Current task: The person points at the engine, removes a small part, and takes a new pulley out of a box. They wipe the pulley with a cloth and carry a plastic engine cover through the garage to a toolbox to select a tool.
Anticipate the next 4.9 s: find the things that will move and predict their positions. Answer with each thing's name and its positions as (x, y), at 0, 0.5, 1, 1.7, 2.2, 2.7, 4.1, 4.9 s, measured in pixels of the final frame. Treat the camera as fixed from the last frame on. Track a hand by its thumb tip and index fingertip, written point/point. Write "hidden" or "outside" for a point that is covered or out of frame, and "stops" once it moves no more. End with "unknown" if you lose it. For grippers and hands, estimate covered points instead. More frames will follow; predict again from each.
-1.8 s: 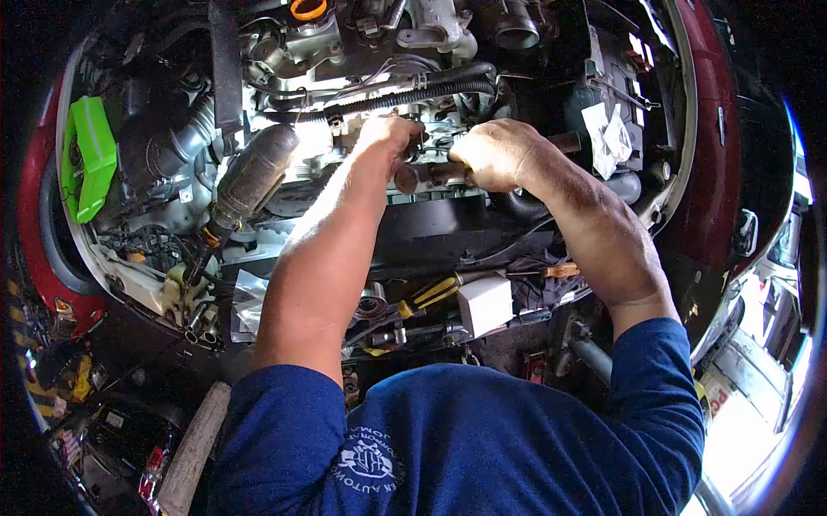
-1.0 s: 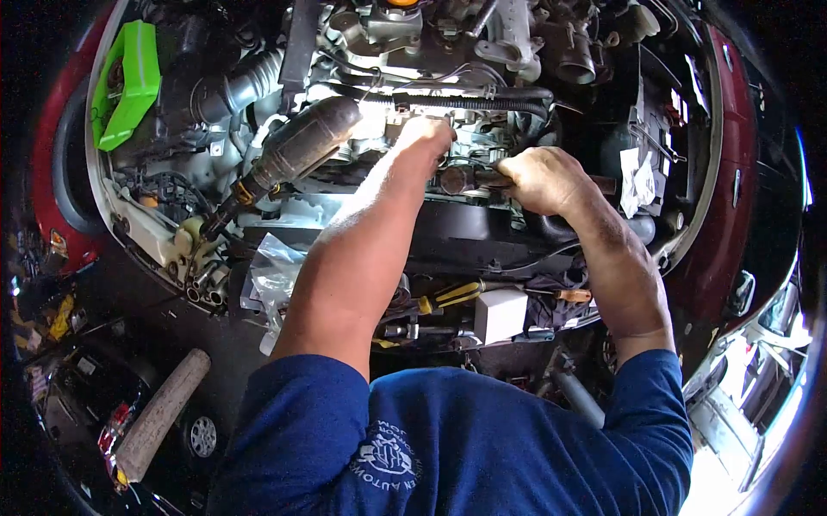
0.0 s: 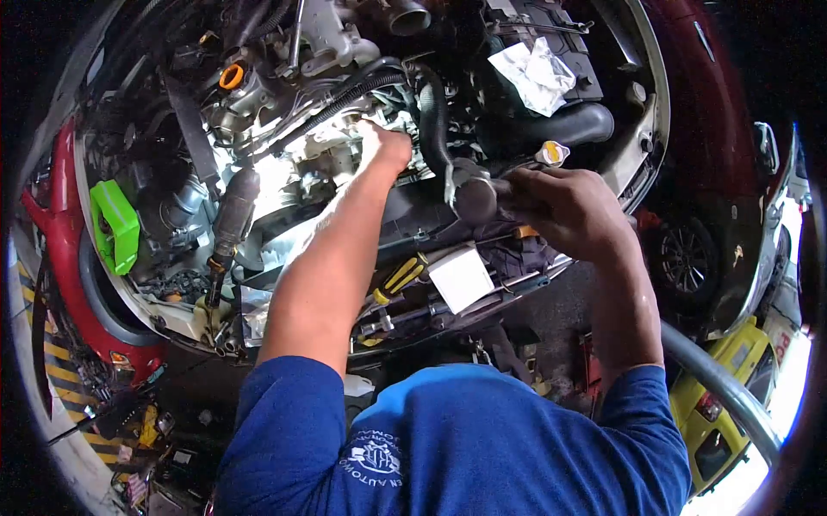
wooden-handled hammer: (519, 199) (527, 215) (524, 221) (521, 210) (514, 203) (508, 203) (538, 9) (546, 19)
left hand: (385, 122)/(364, 115) (342, 112)/(348, 113) (375, 102)/(378, 105) (408, 127)/(392, 110) (375, 165)/(363, 113) (344, 169)/(357, 124) (380, 174)/(363, 151) (333, 119)/(339, 120)
right hand: (531, 208)/(515, 175) (551, 234)/(536, 200) (548, 240)/(533, 207) (547, 227)/(533, 195) (539, 214)/(524, 183) (536, 218)/(519, 189) (554, 15)/outside (612, 161)/(626, 146)

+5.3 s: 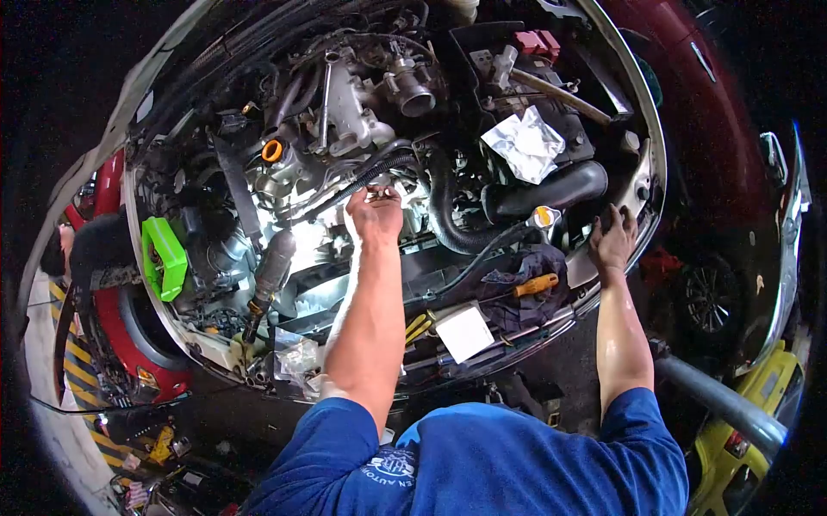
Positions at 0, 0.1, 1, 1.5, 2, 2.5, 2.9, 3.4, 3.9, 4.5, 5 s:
small metal pin: hidden hidden hidden hidden hidden hidden hidden hidden (396, 196) (325, 292) (297, 382)
left hand: (364, 186)/(369, 186) (366, 185)/(372, 182) (400, 183)/(403, 180) (408, 191)/(422, 193) (416, 226)/(392, 195) (372, 245)/(375, 198) (347, 228)/(358, 203) (364, 236)/(362, 205) (416, 206)/(402, 190) (322, 285)/(316, 264) (312, 376)/(308, 371)

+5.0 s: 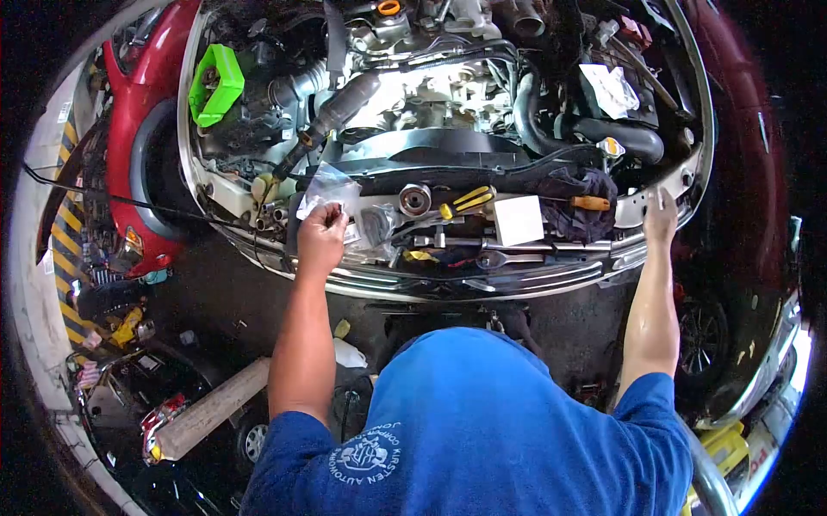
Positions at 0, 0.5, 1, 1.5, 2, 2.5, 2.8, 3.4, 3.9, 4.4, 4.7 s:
small metal pin: (327, 218) (426, 256) (509, 286) (530, 274) (586, 234) hidden hidden hidden hidden hidden hidden
small white cardboard box: (518, 219) (518, 219) (518, 219) (518, 219) (520, 219) (522, 223) (537, 251) (529, 245) (514, 242) (488, 263) (466, 288)
left hand: (347, 216)/(344, 210) (421, 264)/(428, 255) (497, 292)/(503, 286) (506, 283)/(509, 255) (515, 252)/(521, 202) (517, 244)/(521, 205) (525, 276)/(539, 232) (505, 254)/(507, 218) (491, 252)/(488, 217) (479, 290)/(457, 266) (451, 309)/(430, 292)
right hand: (650, 193)/(656, 189) (542, 268)/(552, 259) (510, 292)/(512, 287) (547, 272)/(547, 269) (593, 228)/(591, 220) (596, 214)/(603, 210) (562, 257)/(563, 230) (540, 252)/(551, 220) (529, 246)/(532, 217) (506, 292)/(519, 240) (492, 314)/(509, 276)

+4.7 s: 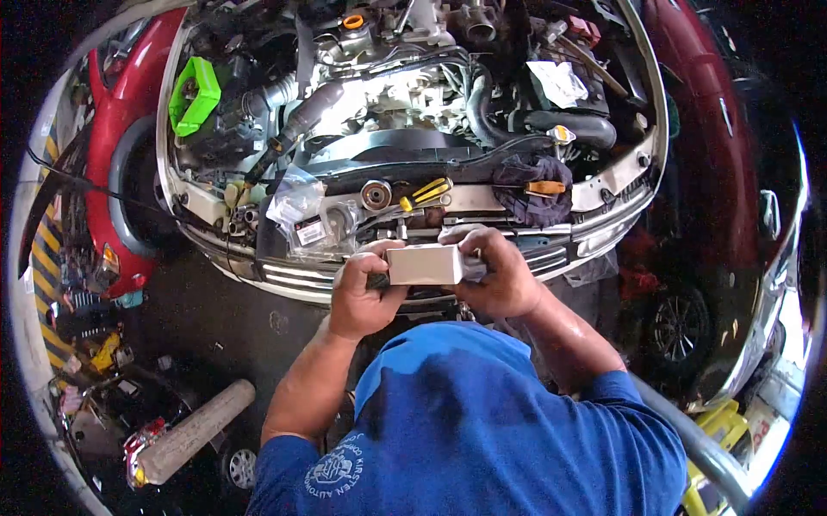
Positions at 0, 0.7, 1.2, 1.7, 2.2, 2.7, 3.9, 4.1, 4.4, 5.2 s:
small white cardboard box: (425, 264) (356, 295) (280, 322) (278, 348) (480, 210) hidden hidden hidden hidden hidden
new pulley in yellowish wrap: hidden hidden hidden (256, 352) (297, 407) (330, 328) (459, 234) (487, 212) (484, 208) hidden
left hand: (411, 282)/(388, 261) (334, 319)/(309, 294) (266, 279)/(291, 290) (242, 355)/(252, 341) (278, 400)/(289, 398) (313, 325)/(310, 312) (375, 260)/(362, 240) (369, 223)/(360, 191) (379, 201)/(377, 177) (361, 188)/(360, 179)
right hand: (451, 284)/(462, 242) (366, 319)/(368, 280) (287, 347)/(254, 321) (304, 365)/(265, 326) (468, 213)/(465, 204) (430, 264)/(420, 244) (454, 238)/(459, 222) (481, 213)/(494, 197) (483, 208)/(491, 186) (309, 187)/(318, 159)

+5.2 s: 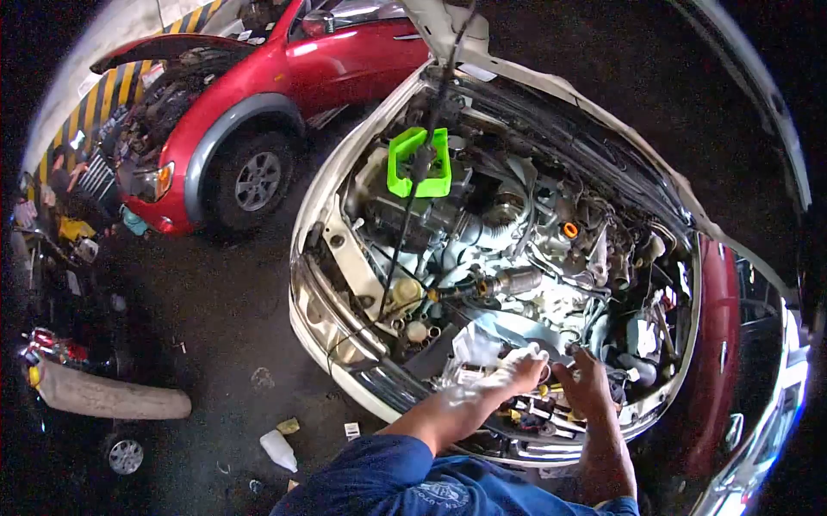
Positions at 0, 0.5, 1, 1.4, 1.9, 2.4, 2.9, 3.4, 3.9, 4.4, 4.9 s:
shiny steel pulley with brown centre: (539, 368) (346, 323) (365, 248) stops
left hand: (541, 369)/(541, 361) (357, 321)/(354, 310) (369, 244)/(358, 239) stops
right hand: (561, 367)/(571, 350) (506, 249)/(510, 237) (482, 189)/(484, 187) (445, 148)/(443, 143) (429, 145)/(430, 143) (410, 150)/(422, 151) (414, 154)/(426, 154) (415, 155)/(425, 154) (405, 156)/(419, 149) stops

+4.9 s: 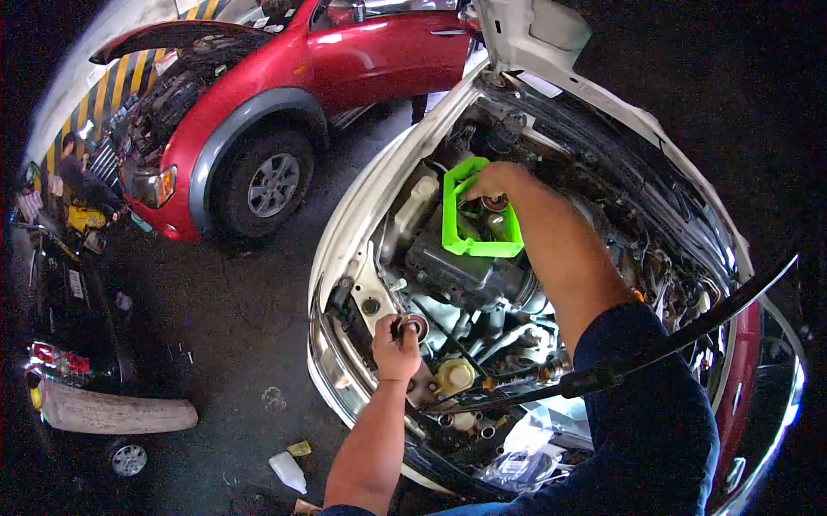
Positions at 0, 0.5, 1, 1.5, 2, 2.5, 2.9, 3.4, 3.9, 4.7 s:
worn rusty tensioner pulley: (495, 201) (495, 201) (495, 201) (495, 201) (495, 201) (495, 201) (494, 199) (490, 199) (519, 192) (659, 460)
right hand: (465, 206)/(486, 193) (468, 201)/(482, 187) (484, 182)/(495, 179) (485, 192)/(489, 190) (479, 188)/(486, 188) (484, 191)/(484, 191) (482, 194)/(493, 187) (498, 204)/(501, 200) (526, 180)/(531, 175) (667, 460)/(665, 452)

